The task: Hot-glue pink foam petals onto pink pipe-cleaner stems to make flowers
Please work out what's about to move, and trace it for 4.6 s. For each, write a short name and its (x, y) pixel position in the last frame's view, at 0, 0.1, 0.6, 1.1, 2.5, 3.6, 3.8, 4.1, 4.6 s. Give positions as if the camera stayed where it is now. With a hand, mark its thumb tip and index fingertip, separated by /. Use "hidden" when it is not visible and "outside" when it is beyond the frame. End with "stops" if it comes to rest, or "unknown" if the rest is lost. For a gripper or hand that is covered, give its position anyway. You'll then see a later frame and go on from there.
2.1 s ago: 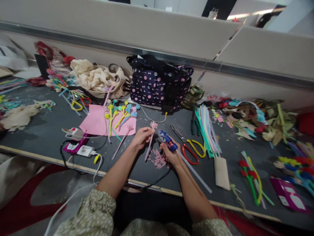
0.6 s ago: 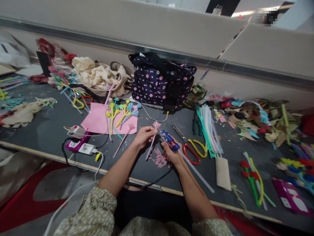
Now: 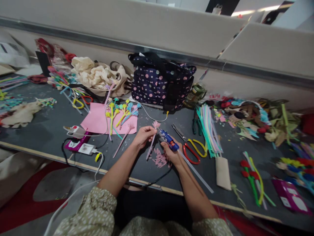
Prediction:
blue hot glue gun: (169, 140) (169, 140) (169, 140) (169, 140) hidden (154, 148) (157, 145) (160, 142) (167, 138)
pink flower on pipe-cleaner stem: (153, 140) (153, 140) (153, 140) (153, 140) (151, 137) (140, 131) (141, 131) (142, 131) (143, 132)
left hand: (158, 131)/(154, 133) (158, 131)/(154, 133) (158, 131)/(154, 134) (158, 131)/(154, 134) (154, 128)/(152, 130) (141, 119)/(140, 121) (141, 120)/(141, 121) (143, 120)/(142, 122) (145, 121)/(144, 123)

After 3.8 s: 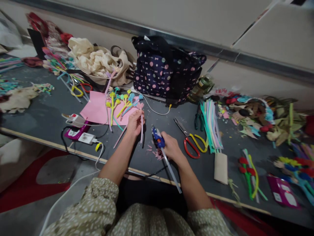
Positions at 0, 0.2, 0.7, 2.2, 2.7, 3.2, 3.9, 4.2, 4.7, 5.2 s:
blue hot glue gun: (158, 138) (161, 135) (169, 131) (184, 127) (182, 127) (180, 127) (179, 128) stops
pink flower on pipe-cleaner stem: (142, 123) (143, 123) (144, 124) (149, 137) stops
left hand: (143, 111)/(143, 113) (145, 112)/(144, 114) (147, 113)/(146, 115) (164, 134)/(158, 136) (163, 136)/(160, 138) (163, 137)/(160, 139) (164, 138)/(161, 140) (163, 137)/(160, 139) (164, 137)/(161, 139) (163, 134)/(159, 137)
right hand: (159, 142)/(161, 141) (160, 142)/(162, 140) (164, 138)/(166, 136) (172, 131)/(175, 131) (170, 132)/(174, 132) (169, 133)/(172, 134) (168, 133)/(172, 132) stops

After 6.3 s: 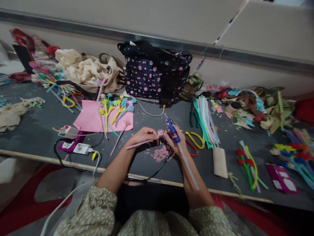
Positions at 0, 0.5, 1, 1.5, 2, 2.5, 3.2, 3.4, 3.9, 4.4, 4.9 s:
blue hot glue gun: (172, 130) (172, 130) (184, 129) (185, 128) (181, 130) (174, 132) (173, 133) stops
pink flower on pipe-cleaner stem: (146, 142) (145, 142) (146, 140) (145, 131) (141, 127) (138, 125) (142, 126) (144, 128) (146, 129) (149, 127) (150, 127)
left hand: (160, 137)/(157, 140) (160, 139)/(157, 141) (158, 135)/(156, 136) (150, 128)/(148, 129) (144, 122)/(143, 121) (140, 120)/(139, 117) (143, 119)/(142, 119) (144, 120)/(143, 118) (146, 122)/(145, 120) (148, 124)/(145, 121) (150, 127)/(148, 124)
right hand: (166, 135)/(167, 133) (165, 135)/(167, 133) (173, 130)/(173, 130) (174, 131)/(177, 131) (172, 133)/(173, 132) (165, 135)/(166, 135) (165, 135)/(161, 133) (163, 137)/(160, 134) (165, 133)/(161, 138) (164, 133)/(160, 139) (163, 135)/(159, 141)

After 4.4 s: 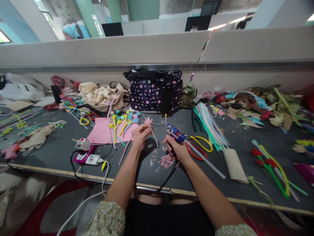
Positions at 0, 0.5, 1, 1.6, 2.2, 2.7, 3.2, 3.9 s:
blue hot glue gun: (175, 134) (174, 135) (173, 137) (171, 137) stops
pink flower on pipe-cleaner stem: (153, 132) (153, 132) (154, 138) (156, 141) stops
left hand: (152, 129)/(149, 128) (154, 131)/(151, 129) (155, 130)/(153, 129) (157, 131)/(155, 131) stops
right hand: (167, 135)/(165, 143) (166, 137)/(164, 144) (164, 139)/(163, 144) (163, 139)/(162, 145) (163, 140)/(164, 146) (162, 142)/(164, 146) stops

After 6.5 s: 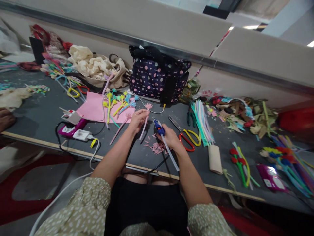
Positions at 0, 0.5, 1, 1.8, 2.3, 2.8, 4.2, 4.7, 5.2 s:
blue hot glue gun: (159, 128) (162, 125) (171, 122) (179, 120) (180, 119) (179, 119) (175, 120) stops
pink flower on pipe-cleaner stem: (146, 121) (145, 121) (151, 129) (151, 129) (149, 132) stops
left hand: (149, 113)/(148, 113) (148, 112)/(147, 112) (157, 123)/(155, 122) (157, 123)/(155, 124) (156, 128)/(156, 128) stops
right hand: (158, 135)/(159, 131) (158, 133)/(161, 130) (161, 127)/(163, 129) (168, 123)/(169, 124) (168, 123)/(170, 125) (168, 124)/(170, 125) (166, 125)/(170, 125) stops

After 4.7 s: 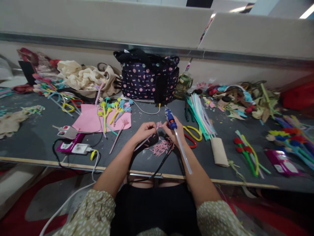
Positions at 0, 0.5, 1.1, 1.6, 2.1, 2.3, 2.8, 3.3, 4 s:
blue hot glue gun: (170, 119) (169, 120) (169, 120) (168, 119) (168, 120) (169, 119) (170, 120) (177, 118) (173, 121)
pink flower on pipe-cleaner stem: (148, 137) (148, 137) (148, 137) (148, 137) (150, 134) (152, 133) (151, 132) (151, 128) (141, 125)
left hand: (155, 131)/(155, 132) (155, 131)/(155, 132) (156, 131)/(155, 132) (158, 131)/(156, 133) (157, 131)/(157, 131) (157, 130)/(158, 129) (159, 129)/(159, 129) (156, 126)/(155, 127) (143, 117)/(143, 120)
right hand: (164, 125)/(167, 124) (163, 127)/(166, 125) (163, 126)/(166, 125) (165, 126)/(168, 124) (166, 125)/(168, 124) (165, 124)/(169, 124) (166, 125)/(168, 124) (169, 120)/(171, 121) (166, 123)/(168, 123)

